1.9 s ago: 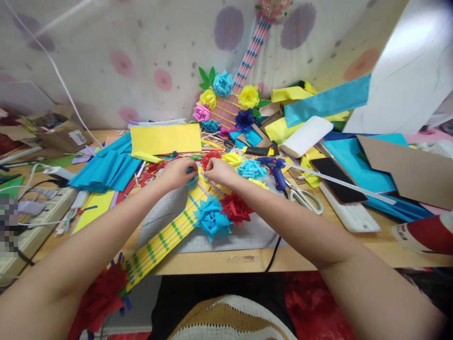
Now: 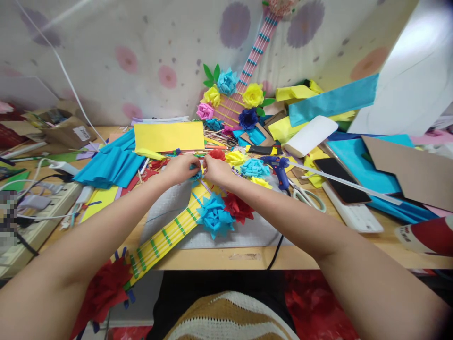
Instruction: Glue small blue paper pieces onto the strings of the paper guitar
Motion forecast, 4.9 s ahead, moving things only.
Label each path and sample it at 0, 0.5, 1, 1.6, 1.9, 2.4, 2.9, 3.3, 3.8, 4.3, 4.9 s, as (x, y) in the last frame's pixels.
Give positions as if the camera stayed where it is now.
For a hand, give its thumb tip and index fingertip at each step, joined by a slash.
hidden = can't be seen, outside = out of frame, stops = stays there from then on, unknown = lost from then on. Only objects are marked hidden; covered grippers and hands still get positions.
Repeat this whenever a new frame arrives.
left hand: (198, 169)/(200, 169) (198, 169)/(199, 169) (197, 169)/(199, 169) (197, 168)/(199, 168) (197, 168)/(198, 168) (189, 160)/(191, 160) (187, 166)/(198, 160) (184, 167)/(196, 157) (189, 168)/(204, 157) (190, 164)/(199, 154) (188, 166)/(198, 156)
right hand: (206, 173)/(204, 166) (205, 176)/(206, 168) (205, 175)/(205, 168) (203, 173)/(203, 164) (200, 175)/(203, 163) (214, 176)/(209, 168) (206, 175)/(206, 166) (214, 171)/(212, 160) (209, 179)/(209, 171) (205, 177)/(204, 169) (206, 171)/(206, 164)

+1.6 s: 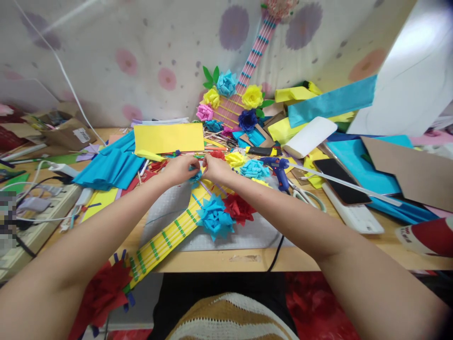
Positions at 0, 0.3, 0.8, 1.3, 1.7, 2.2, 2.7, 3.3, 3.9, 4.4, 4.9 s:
left hand: (197, 170)/(198, 170) (196, 169)/(198, 169) (189, 162)/(191, 161) (186, 168)/(197, 162) (183, 169)/(196, 159) (189, 170)/(203, 159) (190, 166)/(199, 156) (188, 167)/(197, 158) (183, 167)/(192, 157) (161, 148)/(165, 145) (193, 188)/(193, 187)
right hand: (203, 174)/(203, 166) (200, 176)/(202, 165) (214, 177)/(208, 170) (205, 176)/(206, 167) (214, 172)/(212, 161) (209, 180)/(209, 172) (205, 178)/(203, 170) (206, 172)/(206, 165) (227, 168)/(231, 161) (279, 191)/(283, 193) unknown

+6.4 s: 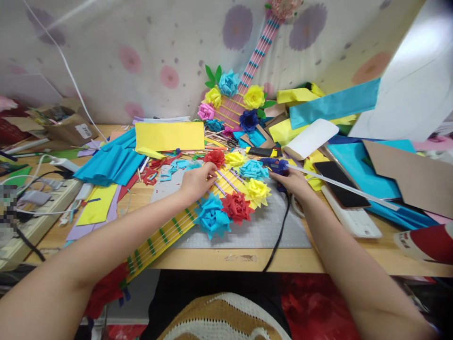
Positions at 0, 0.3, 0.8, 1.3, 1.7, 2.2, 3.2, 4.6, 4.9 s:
left hand: (214, 178)/(216, 172) (214, 179)/(217, 169) (213, 179)/(219, 170) (211, 177)/(218, 167) (212, 174)/(206, 162) (217, 176)/(206, 163) (212, 174)/(204, 163) (217, 179)/(209, 166) (216, 177)/(208, 165)
right hand: (269, 173)/(273, 174) (267, 173)/(272, 173) (268, 173)/(272, 171) (268, 173)/(272, 171) (277, 180)/(286, 183) (221, 175)/(223, 166) (214, 171)/(217, 167) stops

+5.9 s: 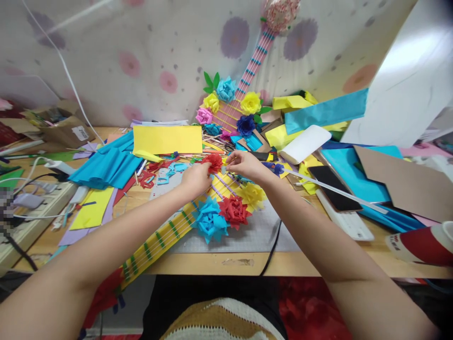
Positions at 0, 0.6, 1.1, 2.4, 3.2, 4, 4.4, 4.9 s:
blue hot glue gun: (275, 169) (275, 169) (275, 169) (254, 157) (237, 161) (256, 151) (283, 148) (282, 149)
left hand: (208, 177)/(211, 169) (212, 171)/(209, 171) (207, 171)/(203, 169) (207, 174)/(204, 168) (206, 175)/(203, 166) (208, 177)/(201, 175) (185, 179)/(179, 173) (183, 168)/(177, 166)
right hand: (227, 170)/(227, 164) (213, 171)/(217, 164) (233, 175)/(238, 170) (249, 168)/(252, 170) (231, 171)/(238, 172) (251, 156)/(250, 170) (279, 152)/(273, 162) (273, 153)/(271, 160)

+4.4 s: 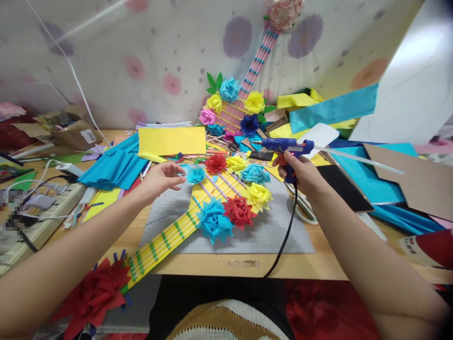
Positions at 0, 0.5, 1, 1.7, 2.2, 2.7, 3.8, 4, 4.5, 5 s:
blue hot glue gun: (289, 147) (286, 148) (284, 156) (289, 158) (285, 171) (277, 177) stops
left hand: (189, 180)/(183, 174) (188, 169)/(181, 167) (185, 169)/(180, 167) (191, 172)/(183, 168) (187, 173)/(181, 169) (180, 173)/(173, 164) (180, 169)/(175, 159) (182, 169)/(179, 159) (184, 170)/(188, 160) (186, 176)/(194, 166)
right hand: (284, 152)/(278, 162) (279, 153)/(276, 160) (274, 160)/(274, 165) (279, 161)/(279, 167) (275, 174)/(277, 182) (276, 190)/(284, 188) (191, 186)/(183, 181) (195, 188)/(187, 184) (201, 190)/(190, 186) (199, 190)/(190, 187)

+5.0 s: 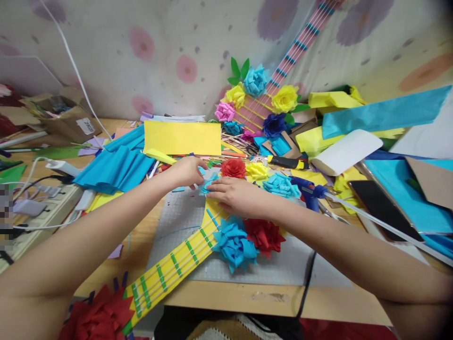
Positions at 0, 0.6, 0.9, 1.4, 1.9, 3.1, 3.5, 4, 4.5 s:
left hand: (201, 184)/(210, 171) (214, 164)/(208, 170) (214, 163)/(206, 168) (197, 150)/(194, 151) (202, 164)/(205, 158) (210, 169)/(204, 170) (221, 180)/(218, 180) (226, 182)/(227, 178) (227, 182)/(227, 180)
right hand: (219, 204)/(207, 198) (220, 202)/(208, 198) (221, 204)/(209, 200) (245, 197)/(234, 193) (252, 188)/(251, 188) (236, 184)/(234, 184) (233, 182)/(233, 183) (237, 185)/(236, 184) (237, 185)/(234, 185)

